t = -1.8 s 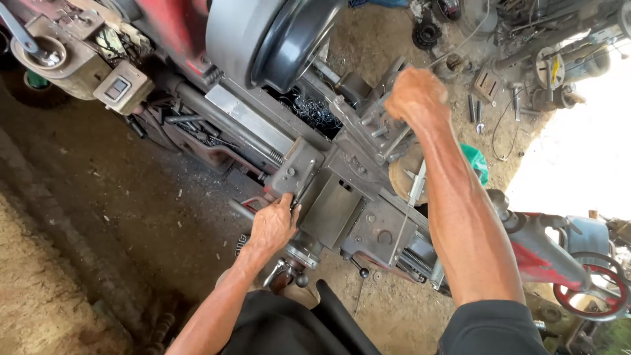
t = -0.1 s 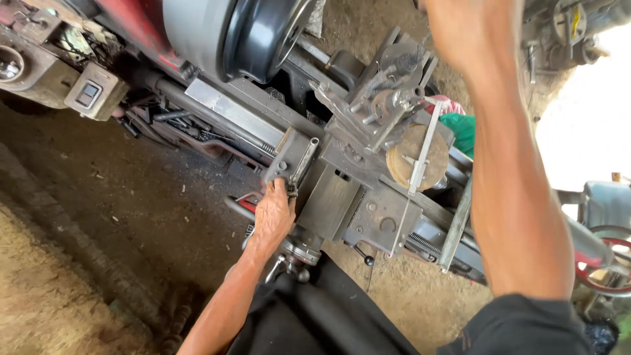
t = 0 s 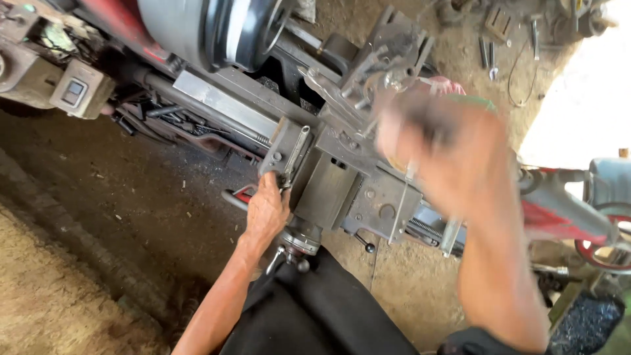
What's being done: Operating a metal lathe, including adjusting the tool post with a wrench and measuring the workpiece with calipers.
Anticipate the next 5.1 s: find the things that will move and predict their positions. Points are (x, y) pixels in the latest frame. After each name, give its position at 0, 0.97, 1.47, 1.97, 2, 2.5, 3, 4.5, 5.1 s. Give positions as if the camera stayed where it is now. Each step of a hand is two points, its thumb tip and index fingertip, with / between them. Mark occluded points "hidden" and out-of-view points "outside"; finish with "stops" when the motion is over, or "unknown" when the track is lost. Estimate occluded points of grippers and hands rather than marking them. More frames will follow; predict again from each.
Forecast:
adjustable wrench: (295, 158) (316, 183) stops
red-spoked carriage handwheel: (238, 199) (263, 200) (255, 197) (246, 197) (246, 197) (234, 198) (242, 184) (232, 192) (234, 191)
cross-slide ball crank with dial: (293, 253) (302, 251) (298, 245) (291, 239) (291, 239) (281, 240) (276, 236) (281, 234) (285, 229)
left hand: (287, 189)/(274, 177) (251, 219)/(262, 225) (274, 221)/(276, 203) (270, 217)/(266, 219) (265, 223)/(265, 221) (231, 211)/(244, 196) (249, 194)/(260, 221) (208, 179)/(213, 180) (209, 181)/(215, 179)
right hand: (382, 120)/(377, 107) (282, 273)/(279, 261) (292, 277)/(283, 252) (302, 257)/(281, 238) (303, 257)/(283, 240) (285, 263)/(287, 254) (277, 250)/(272, 258) (279, 248)/(278, 257) (269, 235)/(276, 235)

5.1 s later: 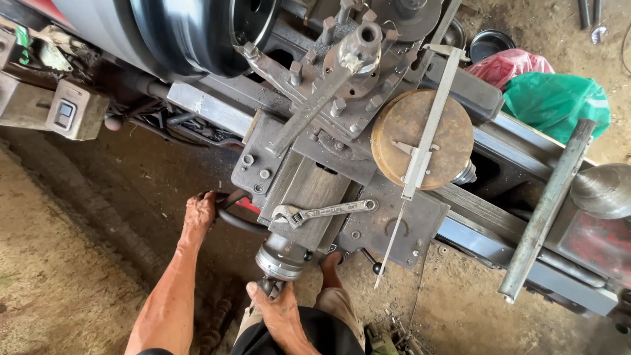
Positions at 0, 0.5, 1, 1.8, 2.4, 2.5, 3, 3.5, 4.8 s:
red-spoked carriage handwheel: (241, 211) (239, 211) (238, 211) (235, 212) (237, 229) stops
tool post wrench with long steel handle: (323, 94) (323, 94) (323, 94) (323, 94) (323, 94) (323, 94) (323, 94) (323, 94) (318, 72)
left hand: (213, 200)/(221, 196) (209, 194)/(221, 202) (207, 197)/(224, 201) (194, 193)/(202, 205) (262, 280)/(258, 264) (264, 282)/(263, 265) (270, 285)/(272, 285) (263, 281)/(245, 264) unknown
right hand: (252, 285)/(272, 274) (254, 285)/(265, 274) (263, 291)/(267, 265) (276, 298)/(265, 267) (280, 301)/(258, 274) (281, 300)/(262, 276) (355, 307)/(349, 300) (399, 313)/(392, 301) (392, 59)/(336, 66)

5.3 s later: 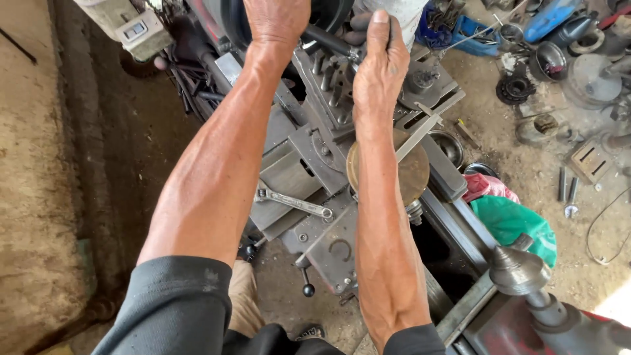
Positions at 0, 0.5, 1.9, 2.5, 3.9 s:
cross-slide ball crank with dial: (246, 250) (246, 250) (216, 239) (212, 220) (216, 223)
right hand: (385, 16)/(353, 27) outside/(399, 16) (191, 231)/(178, 243) (176, 222)/(165, 242) (196, 215)/(213, 218)

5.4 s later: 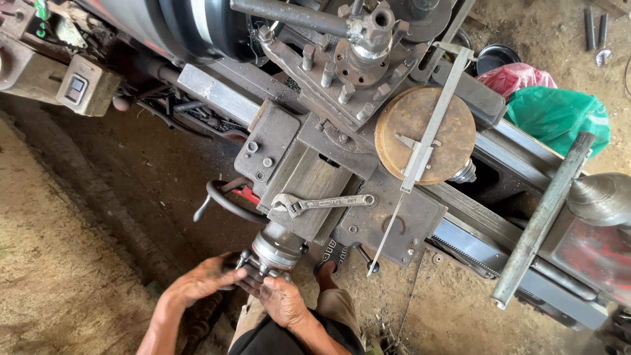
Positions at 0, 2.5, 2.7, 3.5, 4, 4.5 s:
steel vernier caliper: (425, 148) (425, 148) (425, 148) (434, 145) (443, 149) (442, 148)
left hand: (246, 268)/(239, 251) (275, 280)/(249, 296) (276, 282)/(251, 298) (275, 289)/(262, 295) stops
right hand: (265, 280)/(253, 261) outside/(436, 354) (451, 350)/(445, 350) (427, 218)/(417, 208) (456, 228)/(445, 215) (486, 316)/(507, 278)

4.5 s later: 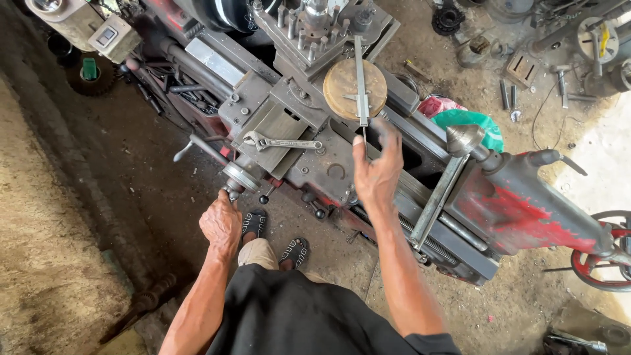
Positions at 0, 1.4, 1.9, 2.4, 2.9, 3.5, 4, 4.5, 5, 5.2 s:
left hand: (233, 203)/(226, 201) (241, 214)/(221, 197) (240, 214)/(231, 205) (235, 210)/(233, 208) (232, 205)/(234, 212) (235, 195)/(234, 202) (225, 193)/(224, 196) (224, 193)/(220, 189) (229, 203)/(226, 202) (233, 210)/(228, 213)
right hand: (360, 138)/(373, 121) (268, 232)/(273, 216) (278, 234)/(284, 221) (286, 234)/(292, 222) (242, 199)/(260, 197) (208, 183)/(244, 194) (213, 182)/(241, 186) (218, 182)/(237, 179) (231, 187)/(240, 184) (269, 191)/(284, 207)

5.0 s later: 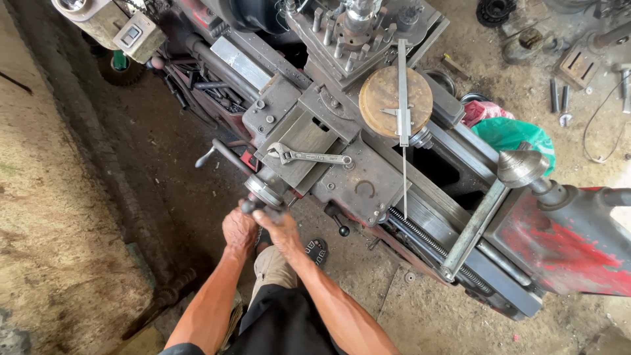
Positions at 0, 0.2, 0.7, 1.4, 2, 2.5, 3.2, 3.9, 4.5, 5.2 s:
adjustable wrench: (308, 157) (308, 157) (308, 157) (308, 157) (308, 157) (299, 156) (363, 181) (361, 193) stops
red-spoked carriage handwheel: (234, 156) (234, 156) (234, 156) (234, 156) (234, 156) (234, 156) (236, 155) (234, 170) (232, 170) (232, 165)
left hand: (251, 215)/(248, 212) (254, 222)/(249, 225) (265, 228)/(256, 235) (257, 223)/(249, 187) (259, 219)/(253, 185) (263, 222)/(257, 234) (221, 161)/(213, 151) (228, 166)/(226, 150) (222, 175)/(224, 151) (227, 149)/(222, 147)
right hand: (254, 210)/(264, 202) (295, 212)/(309, 225) (298, 229)/(298, 234) (281, 223)/(276, 229) (275, 220)/(277, 219) (318, 168)/(319, 150) (354, 190)/(367, 186) (257, 194)/(255, 196) (255, 204)/(252, 206) (256, 208)/(255, 210)

